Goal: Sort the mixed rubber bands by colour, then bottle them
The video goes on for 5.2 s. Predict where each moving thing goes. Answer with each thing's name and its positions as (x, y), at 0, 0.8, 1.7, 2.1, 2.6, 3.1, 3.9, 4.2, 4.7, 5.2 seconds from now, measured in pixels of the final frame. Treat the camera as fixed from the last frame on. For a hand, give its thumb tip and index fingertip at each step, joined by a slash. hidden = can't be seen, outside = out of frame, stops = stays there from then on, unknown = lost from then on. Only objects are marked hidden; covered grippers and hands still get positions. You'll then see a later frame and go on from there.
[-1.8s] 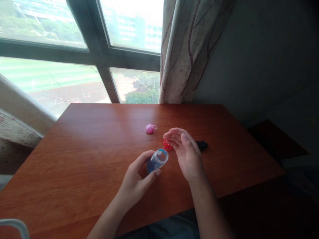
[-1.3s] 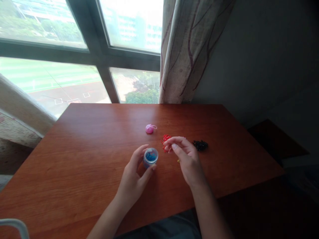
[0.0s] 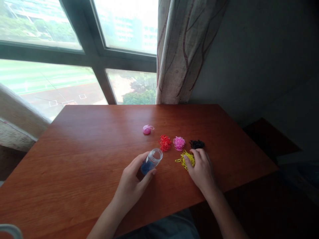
clear plastic bottle with blue rubber bands: (151, 162) (153, 163) (154, 163) (160, 170) (156, 166) (154, 166) stops
bunch of yellow rubber bands: (187, 159) (181, 158) (194, 157) (188, 145) (176, 142) (175, 144) (171, 145) (171, 144) (171, 148) (168, 150)
left hand: (153, 169)/(153, 155) (155, 170)/(156, 156) (156, 170)/(157, 156) (162, 176)/(164, 162) (156, 172)/(159, 160) stops
right hand: (185, 156)/(189, 152) (179, 154)/(182, 157) (195, 140)/(194, 149) (188, 132)/(187, 137) (178, 130)/(177, 134) (178, 131)/(177, 137) (171, 132)/(171, 136) (171, 133)/(169, 133) (174, 129)/(173, 139) (173, 129)/(170, 139)

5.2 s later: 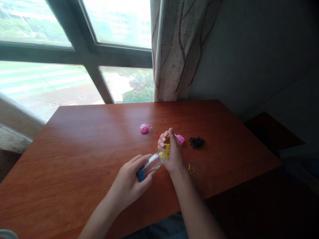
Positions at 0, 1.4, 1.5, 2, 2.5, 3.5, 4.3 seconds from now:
bunch of yellow rubber bands: (166, 150) (163, 152) (164, 152) (165, 149) (162, 155) (159, 156) (160, 157)
left hand: (152, 172)/(157, 161) (156, 166)/(156, 157) (156, 167)/(157, 157) (157, 167)/(157, 156) (156, 167)/(156, 158) (154, 169)/(156, 157) (153, 171)/(156, 158)
right hand: (170, 127)/(167, 138) (162, 148)/(164, 139) (164, 145)/(165, 138) (169, 141)/(167, 133) (162, 145)/(166, 140) (160, 149)/(164, 142) (169, 130)/(166, 135)

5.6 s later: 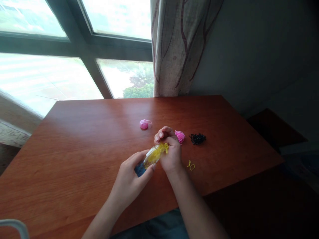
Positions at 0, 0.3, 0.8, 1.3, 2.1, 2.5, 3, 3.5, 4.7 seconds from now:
clear plastic bottle with blue rubber bands: (148, 161) (148, 161) (144, 166) (147, 164) (146, 163) (145, 165) (146, 166) (146, 168) (150, 161)
bunch of yellow rubber bands: (159, 152) (157, 154) (157, 156) (156, 154) (157, 154) (156, 159) (155, 161) (154, 164) (157, 155)
left hand: (154, 164)/(155, 153) (154, 164)/(154, 153) (148, 172)/(154, 159) (154, 166)/(154, 155) (153, 166)/(155, 153) (149, 173)/(154, 157) (151, 171)/(156, 157) (150, 173)/(155, 159) (155, 166)/(157, 155)
right hand: (162, 141)/(165, 133) (162, 144)/(164, 135) (163, 129)/(153, 135) (159, 144)/(159, 134) (171, 126)/(164, 129) (170, 124)/(164, 130) (164, 127)/(160, 131) (159, 129)/(156, 135) (164, 124)/(145, 130)

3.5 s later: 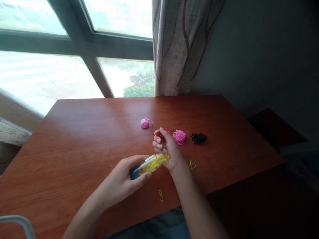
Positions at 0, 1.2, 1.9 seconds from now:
clear plastic bottle with blue rubber bands: (147, 167) (151, 160) (149, 155)
bunch of yellow rubber bands: (155, 163) (159, 154) (156, 148)
left hand: (151, 172)/(156, 158) (156, 165)/(158, 154) (156, 160)/(155, 146)
right hand: (160, 128)/(157, 134) (165, 123)/(147, 129) (169, 123)/(153, 122)

